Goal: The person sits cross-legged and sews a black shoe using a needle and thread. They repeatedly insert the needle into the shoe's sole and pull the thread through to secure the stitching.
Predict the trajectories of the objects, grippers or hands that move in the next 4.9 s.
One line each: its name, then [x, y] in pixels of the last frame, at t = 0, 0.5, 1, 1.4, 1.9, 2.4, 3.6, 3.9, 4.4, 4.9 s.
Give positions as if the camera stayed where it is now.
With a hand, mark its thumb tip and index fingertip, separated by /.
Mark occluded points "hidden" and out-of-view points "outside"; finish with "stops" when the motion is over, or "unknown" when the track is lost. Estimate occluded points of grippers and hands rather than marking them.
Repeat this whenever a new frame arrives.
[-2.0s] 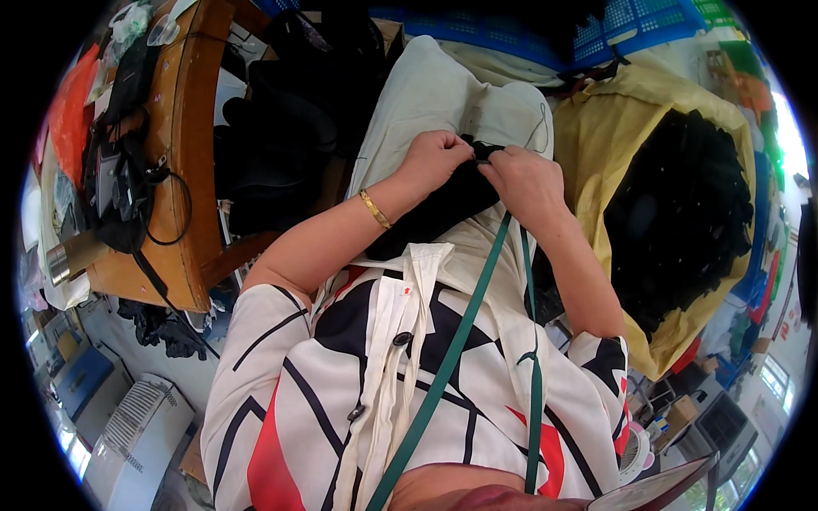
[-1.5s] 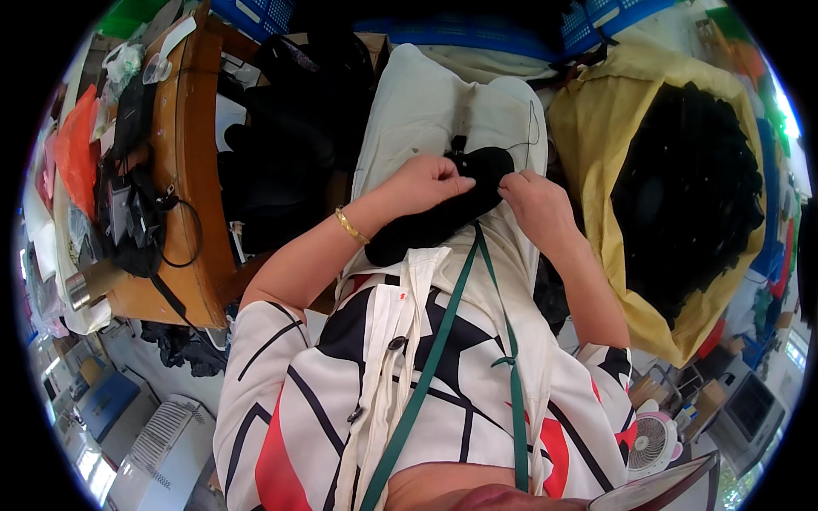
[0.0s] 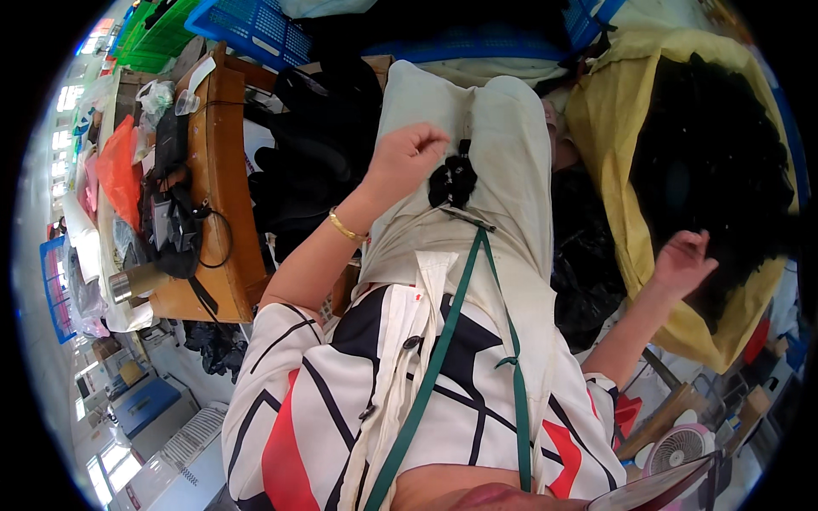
small black bow ornament: hidden [443, 167] [452, 172] [432, 176] [450, 188] [456, 206] [458, 223] [462, 224] [448, 205] [440, 194]
needle with black thread: [700, 240] [506, 181] [493, 171] [483, 172] [477, 182] [467, 206] [466, 216] [463, 212] [455, 199] [707, 153]
left hand: [444, 149]/[445, 145] [439, 168]/[431, 163] [436, 174]/[438, 173] [445, 181]/[446, 176] [443, 198]/[450, 185] [444, 212]/[451, 198] [448, 226]/[457, 212] [455, 231]/[461, 217] [455, 216]/[460, 205] [442, 202]/[440, 196]
right hand: [710, 251]/[700, 232] [510, 181]/[507, 184] [470, 179]/[469, 164] [472, 192]/[472, 169] [481, 192]/[477, 180] [481, 210]/[472, 203] [472, 223]/[469, 220] [464, 219]/[460, 198] [464, 220]/[455, 211] [705, 159]/[706, 163]

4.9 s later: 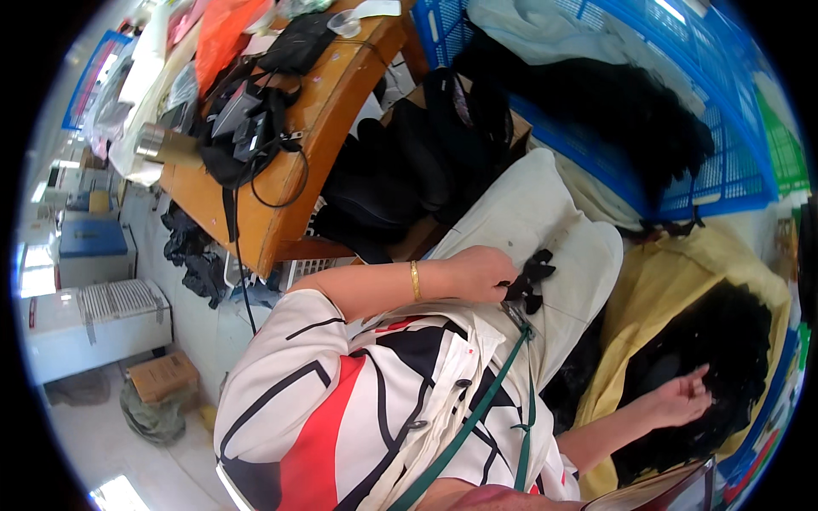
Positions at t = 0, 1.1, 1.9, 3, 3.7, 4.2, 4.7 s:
black cloth shoe: hidden [505, 134] [540, 238] [532, 239] [532, 242] [522, 247] [541, 244]
small black bow ornament: [506, 284] [558, 287] [526, 254] [527, 257] [531, 260] [539, 264] [536, 268]
needle with black thread: [704, 374] [573, 285] [527, 269] [543, 257] [540, 260] [558, 254] [582, 296]
left hand: [504, 291]/[505, 285] [523, 134]/[504, 124] [532, 261]/[534, 247] [535, 247]/[528, 252] [533, 248]/[528, 255] [546, 279]/[543, 277] [534, 284]/[532, 266]
right hand: [700, 377]/[699, 380] [565, 291]/[567, 285] [519, 274]/[525, 269] [548, 267]/[547, 262] [543, 271]/[546, 267] [562, 267]/[565, 261] [613, 288]/[603, 290]

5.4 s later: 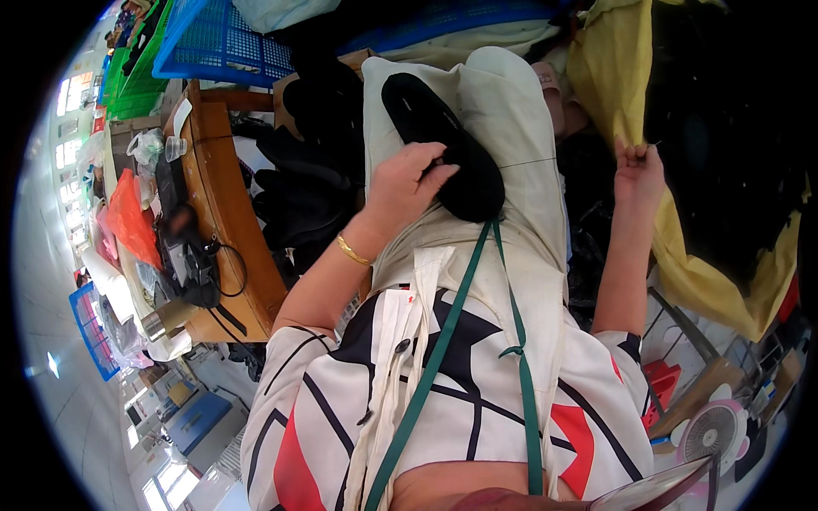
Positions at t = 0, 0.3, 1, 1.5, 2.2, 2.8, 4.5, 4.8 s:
small black bow ornament: [438, 164] [449, 177] [451, 182] [453, 183] [454, 183] [469, 192] [434, 184] [437, 189]
needle with black thread: [640, 149] [702, 171] [538, 161] [466, 177] [465, 177] [480, 187] [463, 161] [439, 182]
left hand: [451, 172]/[442, 157] [450, 163]/[453, 164] [447, 167]/[461, 171] [446, 170]/[461, 172] [446, 169]/[459, 172] [466, 181]/[464, 177] [446, 193]/[446, 181] [448, 195]/[446, 185]
right hand: [653, 146]/[647, 146] [691, 168]/[690, 166] [543, 161]/[539, 153] [482, 187]/[477, 179] [484, 187]/[476, 179] [488, 193]/[485, 191] [469, 170]/[465, 160] [445, 177]/[447, 174]

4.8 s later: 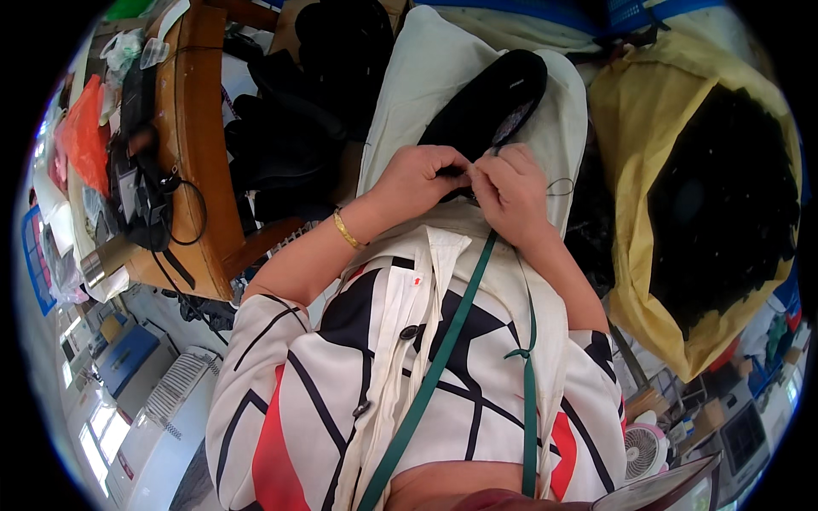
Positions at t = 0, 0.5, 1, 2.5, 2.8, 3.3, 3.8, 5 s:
black cloth shoe: [484, 115] [482, 123] [489, 133] stops
small black bow ornament: [454, 171] [432, 186] [435, 185] [439, 192] [442, 195] [448, 192] stops
needle with black thread: [469, 170] [663, 199] [591, 181] [457, 175] [466, 161] [496, 128] [661, 137] [461, 189]
left hand: [465, 182]/[465, 169] [431, 185]/[445, 178] [443, 189]/[453, 183] [437, 193]/[451, 187] [438, 192]/[451, 184] [433, 189]/[452, 182] [447, 191]/[453, 182] [429, 188]/[442, 179]
right hand: [477, 166]/[482, 164] [677, 203]/[673, 207] [629, 180]/[627, 174] [464, 176]/[471, 168] [471, 165]/[477, 160] [499, 120]/[492, 130] [678, 146]/[682, 138] [477, 203]/[469, 190]

